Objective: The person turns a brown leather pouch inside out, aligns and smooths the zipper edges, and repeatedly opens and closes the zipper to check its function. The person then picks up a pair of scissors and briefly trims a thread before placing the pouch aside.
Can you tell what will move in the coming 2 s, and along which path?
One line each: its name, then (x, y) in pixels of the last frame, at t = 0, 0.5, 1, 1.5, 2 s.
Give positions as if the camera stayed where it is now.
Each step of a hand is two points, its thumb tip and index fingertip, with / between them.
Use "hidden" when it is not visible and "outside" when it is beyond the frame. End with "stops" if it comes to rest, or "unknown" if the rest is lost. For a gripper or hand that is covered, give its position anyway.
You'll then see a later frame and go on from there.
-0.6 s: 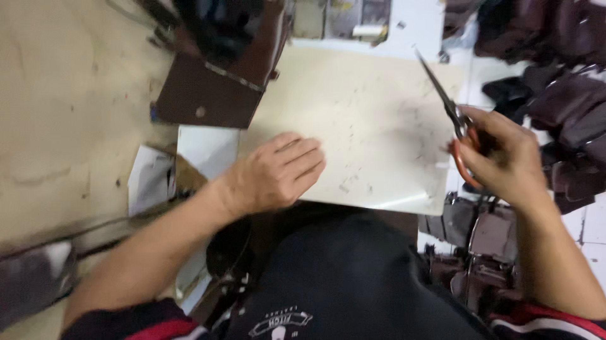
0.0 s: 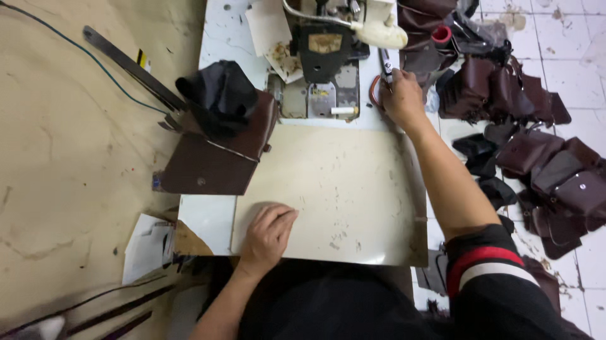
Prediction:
brown leather pouch: (223, 151) (223, 151) (223, 151) (224, 154) (210, 246)
black fabric lining piece: (220, 96) (220, 96) (220, 96) (220, 96) (305, 121)
left hand: (294, 217)/(297, 215) (295, 217)/(297, 210) (251, 193)/(245, 194) (194, 171)/(168, 169) (185, 243)/(169, 240)
right hand: (383, 89)/(393, 72) (374, 82)/(382, 75) (350, 175)/(351, 162) (283, 159)/(285, 125) (325, 130)/(340, 105)

